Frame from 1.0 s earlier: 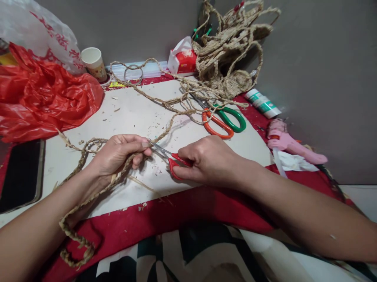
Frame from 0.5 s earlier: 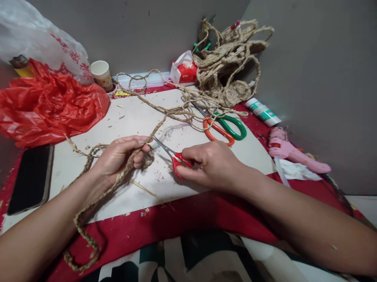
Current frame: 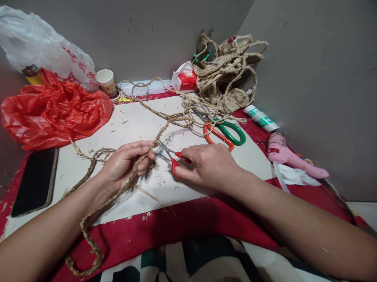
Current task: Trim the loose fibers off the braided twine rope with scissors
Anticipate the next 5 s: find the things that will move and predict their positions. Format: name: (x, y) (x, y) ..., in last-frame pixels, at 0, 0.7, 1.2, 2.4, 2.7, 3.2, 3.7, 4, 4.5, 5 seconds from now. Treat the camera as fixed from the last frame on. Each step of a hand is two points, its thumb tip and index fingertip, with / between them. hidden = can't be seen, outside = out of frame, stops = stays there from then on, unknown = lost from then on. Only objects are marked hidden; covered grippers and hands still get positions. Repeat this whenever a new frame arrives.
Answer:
small red-handled scissors: (173, 157) (176, 157) (179, 147) (179, 153) (176, 156) (174, 158) (175, 166) (174, 165) (176, 160) (177, 158)
braided twine rope: (137, 165) (136, 162) (141, 163) (136, 162) (133, 169) (134, 175) (133, 179) (134, 174) (141, 156) (144, 151)
left hand: (150, 152)/(155, 147) (149, 146)/(149, 143) (157, 148)/(157, 149) (150, 144)/(147, 142) (152, 147)/(147, 143) (157, 153)/(154, 151) (158, 156)/(155, 157) (155, 154)/(153, 155) (153, 152)/(150, 150) (154, 153)/(152, 153)
right hand: (177, 165)/(188, 165) (176, 169)/(195, 173) (171, 157)/(201, 161) (180, 155)/(196, 179) (175, 165)/(194, 180) (179, 167)/(191, 168) (179, 174)/(193, 173) (178, 170)/(191, 175) (182, 168)/(196, 168) (182, 165)/(194, 170)

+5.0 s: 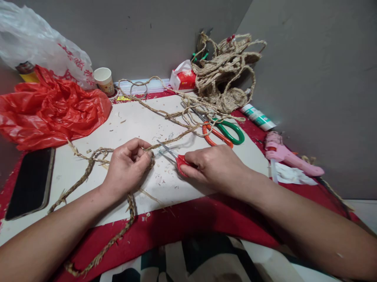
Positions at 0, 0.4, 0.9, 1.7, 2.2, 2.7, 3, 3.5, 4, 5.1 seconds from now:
small red-handled scissors: (177, 158) (175, 159) (179, 154) (179, 153) (178, 154) (185, 140) (188, 148) (177, 156) (180, 157) (181, 153)
braided twine rope: (143, 151) (143, 150) (143, 148) (138, 163) (138, 163) (139, 166) (133, 168) (132, 176) stops
left hand: (154, 153)/(152, 153) (153, 151)/(152, 148) (151, 149)/(150, 146) (151, 149)/(154, 146) (152, 146)/(148, 145) (154, 146)/(156, 151) (148, 145)/(151, 145) (149, 149)/(153, 140) stops
right hand: (182, 165)/(194, 170) (181, 168)/(193, 171) (183, 164)/(196, 172) (182, 163)/(196, 172) (172, 167)/(195, 170) (176, 149)/(201, 160) (181, 164)/(205, 169) (185, 149)/(191, 179) (192, 148)/(199, 183) (189, 150)/(201, 176)

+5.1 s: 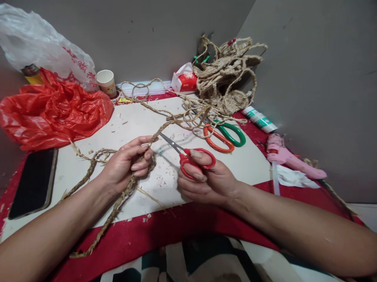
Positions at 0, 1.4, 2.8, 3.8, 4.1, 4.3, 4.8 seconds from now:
braided twine rope: (134, 177) (137, 171) (139, 175) (139, 167) stops
left hand: (150, 149)/(153, 142) (153, 151)/(156, 145) (156, 155)/(157, 145) (154, 152)/(155, 151) (155, 153)/(155, 149) stops
right hand: (190, 151)/(202, 178) (188, 153)/(194, 184) (189, 154)/(202, 180) (189, 151)/(198, 181) (187, 152)/(194, 185) (187, 152)/(194, 183) (186, 154)/(197, 183)

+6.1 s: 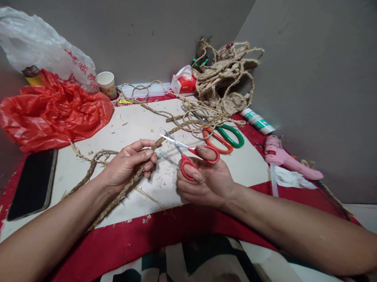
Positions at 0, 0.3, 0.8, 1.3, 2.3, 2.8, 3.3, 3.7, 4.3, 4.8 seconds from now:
small red-handled scissors: (185, 153) (186, 154) (180, 151) (201, 134) (177, 164) stops
braided twine rope: (141, 169) (140, 167) (139, 166) (145, 149) (148, 146) (152, 149) stops
left hand: (155, 153)/(156, 146) (153, 152)/(154, 145) (151, 151)/(155, 143) (151, 153)/(152, 152) (149, 151)/(159, 147) (152, 156)/(156, 153) (154, 153)/(157, 156) (154, 152)/(155, 151) stops
right hand: (195, 147)/(204, 178) (193, 154)/(201, 181) (182, 153)/(187, 175) (200, 135)/(205, 158) (186, 164)/(189, 193) (185, 156)/(197, 186) (184, 157)/(196, 181) (186, 158)/(192, 187) (187, 154)/(197, 184) (187, 157)/(200, 187)

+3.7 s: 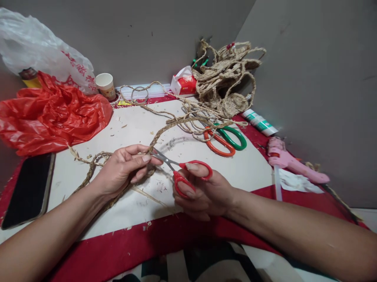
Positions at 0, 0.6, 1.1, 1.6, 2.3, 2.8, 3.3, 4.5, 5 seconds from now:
small red-handled scissors: (177, 168) (179, 167) (178, 168) (177, 169) (175, 170) (174, 168) (173, 173) (177, 161) (209, 129)
left hand: (154, 157)/(154, 155) (153, 159)/(152, 153) (152, 162)/(152, 154) (152, 164)/(149, 155) (151, 161)/(150, 152) (152, 162)/(151, 154) (149, 159)/(153, 156) (145, 153)/(144, 159) (145, 152)/(147, 163)
right hand: (187, 163)/(194, 195) (188, 160)/(200, 191) (188, 163)/(202, 195) (186, 164)/(193, 194) (185, 165)/(190, 196) (181, 168)/(192, 189) (183, 167)/(193, 200) (177, 165)/(185, 185) (210, 122)/(199, 138)

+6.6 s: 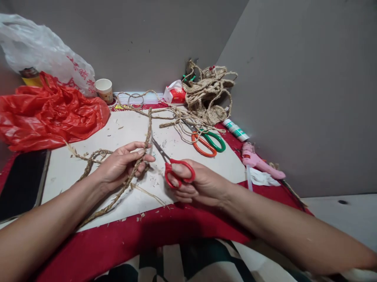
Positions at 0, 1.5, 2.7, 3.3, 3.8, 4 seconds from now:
braided twine rope: (140, 159) (136, 166) (136, 165) (135, 164) (136, 163) (138, 167)
left hand: (147, 155)/(146, 148) (149, 155)/(150, 149) (150, 155)/(149, 149) (147, 153)/(147, 146) (148, 151)/(146, 151) (152, 154)/(151, 155)
right hand: (171, 167)/(178, 186) (170, 159)/(173, 181) (172, 156)/(177, 181) (175, 157)/(182, 180) (166, 163)/(168, 184) (163, 163)/(170, 183)

